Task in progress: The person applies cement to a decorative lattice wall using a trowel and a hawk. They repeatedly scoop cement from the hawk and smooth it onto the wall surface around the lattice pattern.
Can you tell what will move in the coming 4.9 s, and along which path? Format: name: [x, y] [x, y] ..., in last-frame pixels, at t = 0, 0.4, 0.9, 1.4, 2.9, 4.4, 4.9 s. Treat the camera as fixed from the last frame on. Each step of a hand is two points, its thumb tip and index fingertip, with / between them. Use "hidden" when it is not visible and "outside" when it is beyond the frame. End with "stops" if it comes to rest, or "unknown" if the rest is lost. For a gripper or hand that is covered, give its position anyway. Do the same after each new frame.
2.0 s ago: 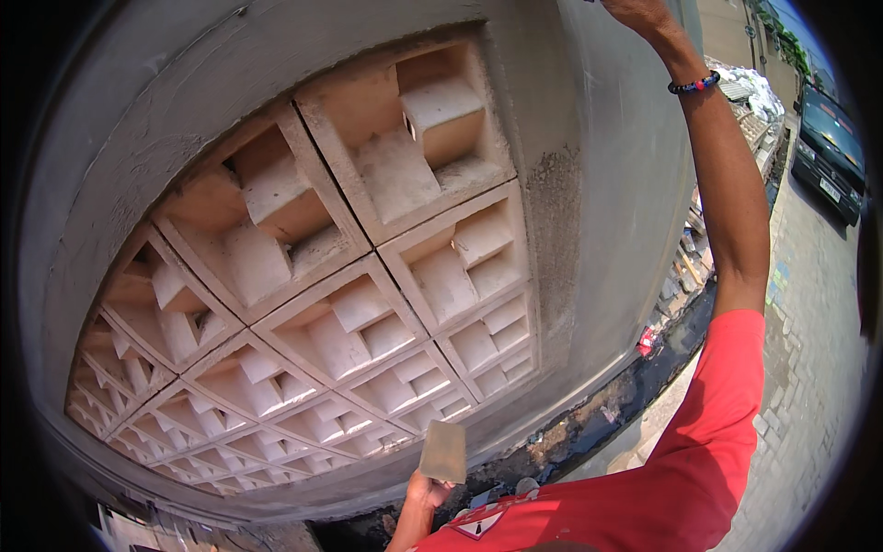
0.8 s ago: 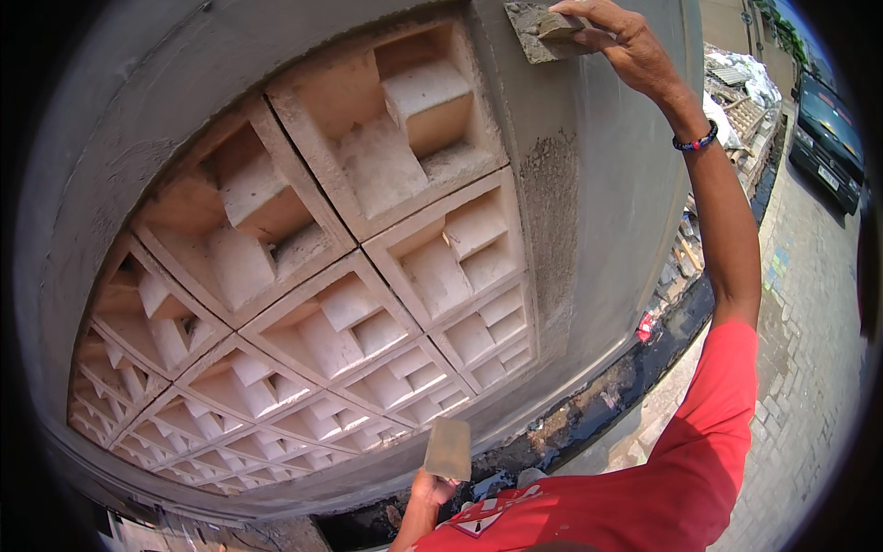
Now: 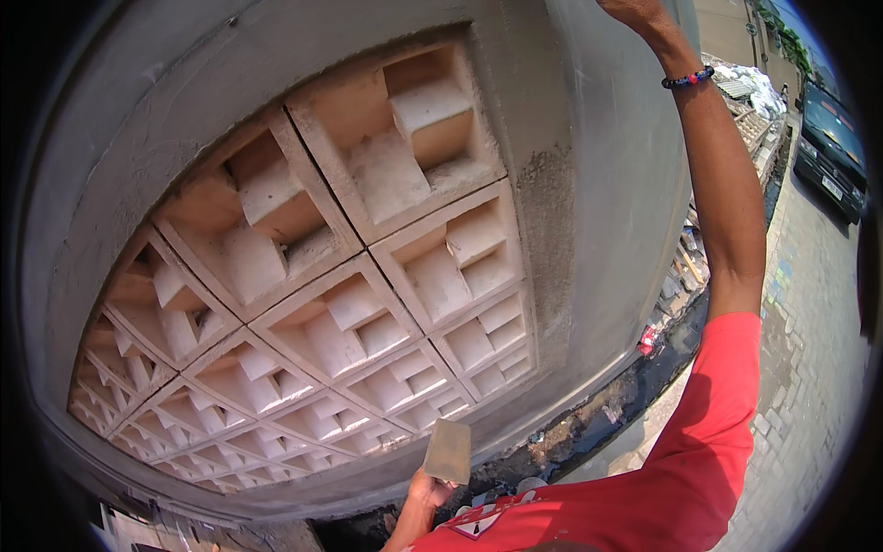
small cement-coated trowel: [545, 125] [544, 163] [607, 36] [581, 14] [581, 166] [196, 87] [110, 266]
larger rectangular hawk float: [447, 451] [449, 452] [445, 451] [442, 453] [456, 451] [402, 470] [394, 470]
left hand: [438, 454]/[447, 450] [442, 453]/[450, 450] [435, 453]/[443, 450] [434, 455]/[441, 452] [445, 452]/[454, 448] [390, 473]/[397, 467] [382, 473]/[388, 468]
right hand: outside [577, 157]/[549, 144] [624, 36]/[605, 17] outside [600, 173]/[576, 148] [184, 106]/[201, 70] [113, 258]/[112, 226]

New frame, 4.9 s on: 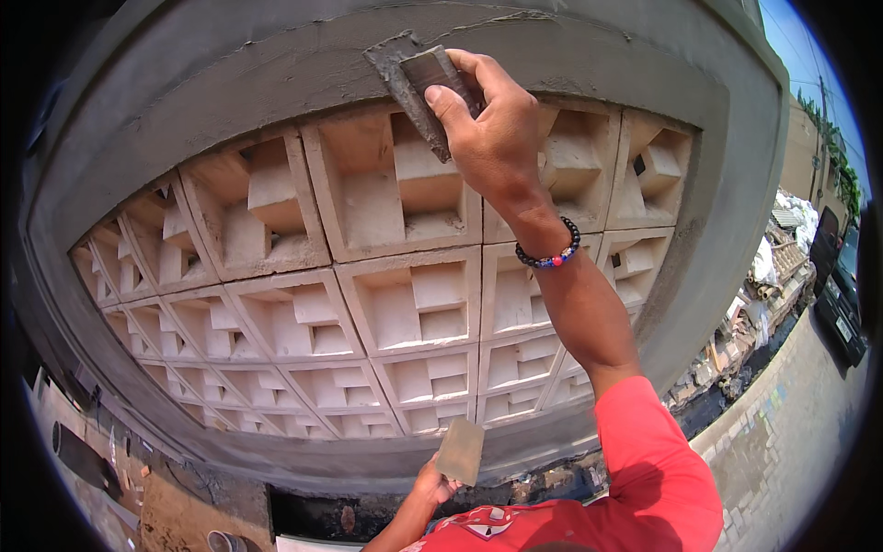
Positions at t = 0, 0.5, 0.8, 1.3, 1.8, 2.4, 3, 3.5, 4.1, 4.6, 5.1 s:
small cement-coated trowel: [418, 88] [492, 32] [272, 117] [603, 76] [617, 65] [306, 65] [447, 14] [188, 157] [250, 98] [369, 64] [447, 27]
larger rectangular hawk float: [461, 451] [440, 462] [443, 459] [429, 468] [435, 464] [431, 466] [411, 477] [405, 478] [401, 475] stops
left hand: [448, 452]/[454, 448] [432, 462]/[438, 458] [433, 462]/[439, 457] [420, 466]/[428, 463] [424, 462]/[432, 460] [420, 466]/[423, 464] [401, 477]/[410, 476] [395, 479]/[402, 475] [390, 476]/[396, 472] [384, 482]/[390, 478] [387, 484]/[393, 479]
right hand: [454, 85]/[461, 60] [498, 34]/[516, 19] [315, 102]/[326, 74] [617, 77]/[627, 70] [622, 66]/[627, 54] [318, 72]/[335, 44] [437, 14]/[464, 5] [207, 140]/[218, 114] [261, 115]/[271, 88] [377, 70]/[403, 51] [437, 29]/[465, 18]

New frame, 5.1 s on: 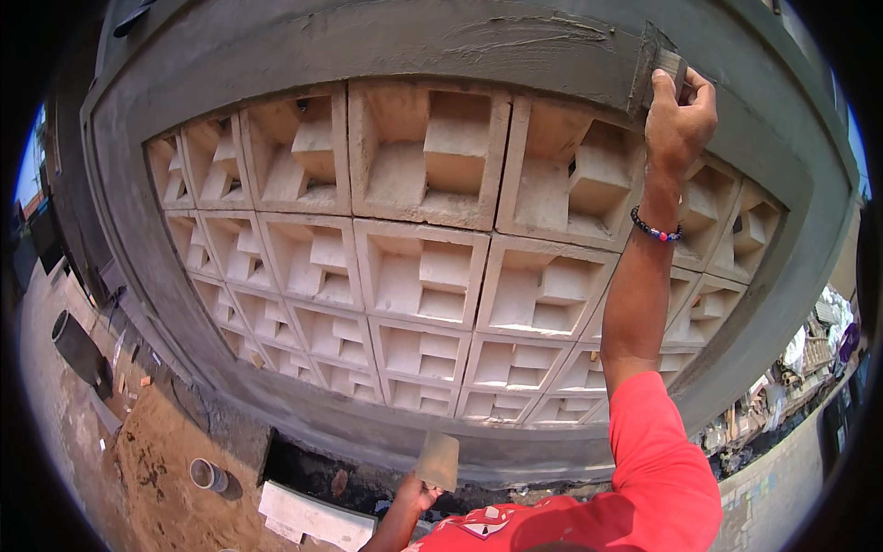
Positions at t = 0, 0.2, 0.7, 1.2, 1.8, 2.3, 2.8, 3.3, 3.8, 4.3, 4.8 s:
small cement-coated trowel: [654, 70] [615, 54] [373, 101] [582, 85] [592, 79] [458, 48] [385, 24] [506, 81] [638, 87] [277, 124] [738, 215]
larger rectangular hawk float: [437, 461] [434, 459] [435, 460] [448, 454] [441, 463] [430, 469] [433, 464] [425, 470] [453, 460] [428, 477] [472, 462]
left hand: [426, 461]/[432, 457] [422, 459]/[430, 457] [422, 459]/[430, 456] [435, 452]/[443, 451] [431, 462]/[437, 460] [419, 469]/[426, 465] [420, 465]/[427, 460] [412, 469]/[422, 465] [438, 461]/[446, 458] [415, 480]/[423, 476] [462, 461]/[470, 461]
right hand: [650, 69]/[667, 69] [625, 57]/[648, 56] [396, 97]/[411, 79] [592, 98]/[614, 89] [599, 83]/[622, 77] [466, 54]/[488, 42] [389, 34]/[414, 14] [518, 79]/[525, 64] [643, 82]/[658, 74] [301, 120]/[307, 105] [754, 228]/[744, 203]

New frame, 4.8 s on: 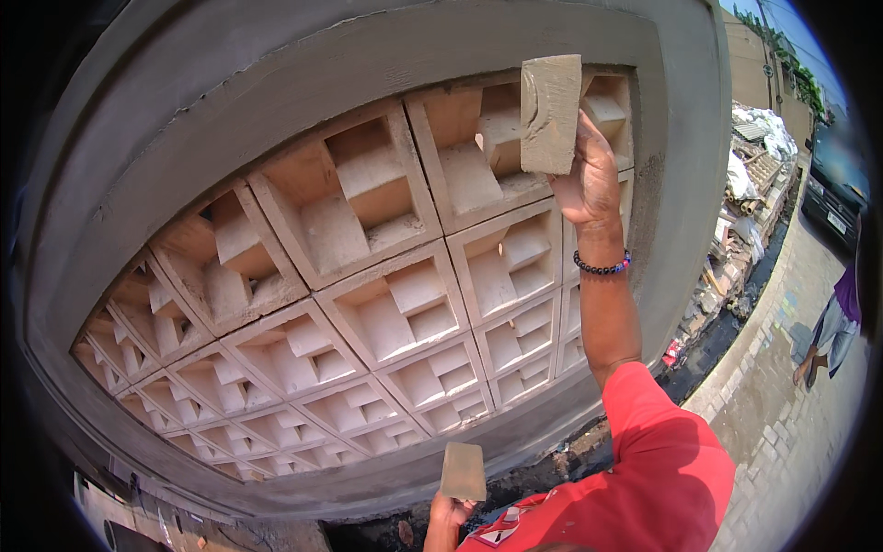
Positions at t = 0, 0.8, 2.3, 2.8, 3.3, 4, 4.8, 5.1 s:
small cement-coated trowel: [549, 115] [541, 55] [538, 47] [448, 104] [525, 18] [542, 58] [595, 28] [518, 31]
larger rectangular hawk float: [464, 471] [485, 447] [490, 455] [473, 460] [460, 475] [458, 473] [465, 461] [472, 459]
left hand: [454, 474]/[462, 471] [474, 447]/[483, 444] [482, 460]/[489, 456] [464, 467]/[469, 460] [451, 482]/[457, 475] [446, 477]/[453, 470] [454, 466]/[462, 461] [457, 464]/[463, 459]
right hand: [577, 116]/[552, 96] [547, 71]/[553, 48] [541, 46]/[555, 25] [454, 104]/[457, 76] [525, 18]/[535, 6] [552, 61]/[553, 42] [594, 31]/[597, 20] [521, 33]/[530, 18]

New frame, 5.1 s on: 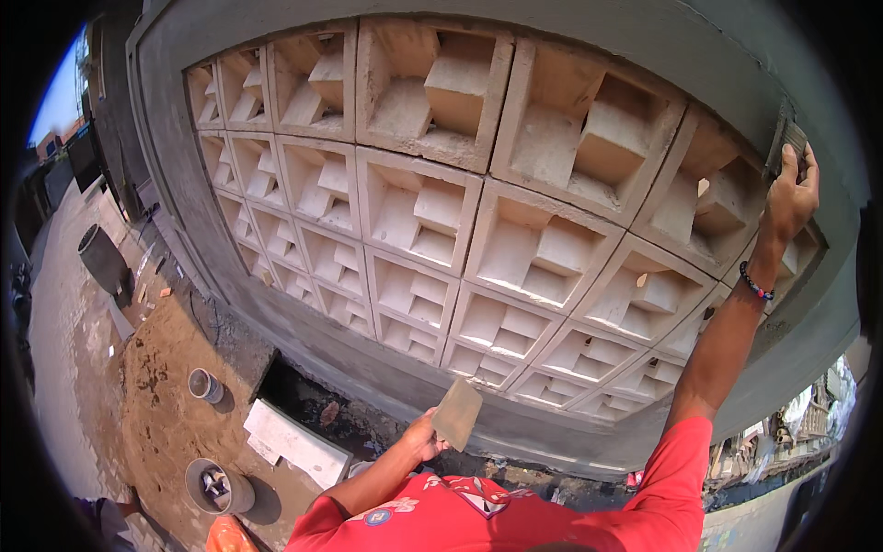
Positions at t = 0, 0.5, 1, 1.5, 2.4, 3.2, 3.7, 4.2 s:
small cement-coated trowel: [785, 141] [386, 224] [384, 363] [475, 365] [431, 431] [394, 448] [340, 520] [312, 527]
larger rectangular hawk float: [458, 413] [407, 421] [349, 421] [408, 403] [390, 443] [323, 500] outside [256, 551]
left hand: [444, 407]/[450, 407] [394, 422]/[400, 415] [338, 429]/[347, 413] [393, 414]/[404, 399] [375, 455]/[380, 433] [313, 510]/[323, 498] outside/[273, 551] outside/[259, 550]
right hand: [787, 145]/[798, 141] [415, 218]/[392, 210] [401, 359]/[378, 348] [492, 373]/[471, 354] [447, 439]/[439, 416] [406, 460]/[386, 453] [350, 527]/[340, 519] [321, 532]/[311, 520]

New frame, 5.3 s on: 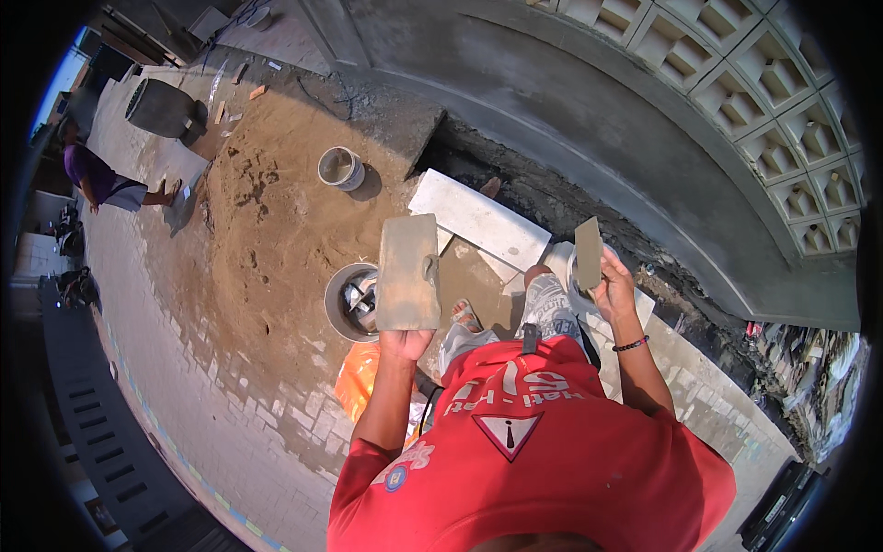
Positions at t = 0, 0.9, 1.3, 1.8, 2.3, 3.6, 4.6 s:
small cement-coated trowel: [589, 254] [602, 127] [623, 64] [645, 15] outside [535, 8] [499, 11]
larger rectangular hawk float: [408, 272] [504, 63] [515, 14] outside outside outside hidden
left hand: [389, 291]/[407, 278] [479, 57]/[499, 62] [491, 2]/[513, 10] outside outside [523, 2]/[536, 5] [487, 2]/[501, 6]
right hand: [600, 262]/[596, 247] [614, 131]/[612, 129] [636, 69]/[634, 71] [655, 16]/[654, 20] outside outside unknown

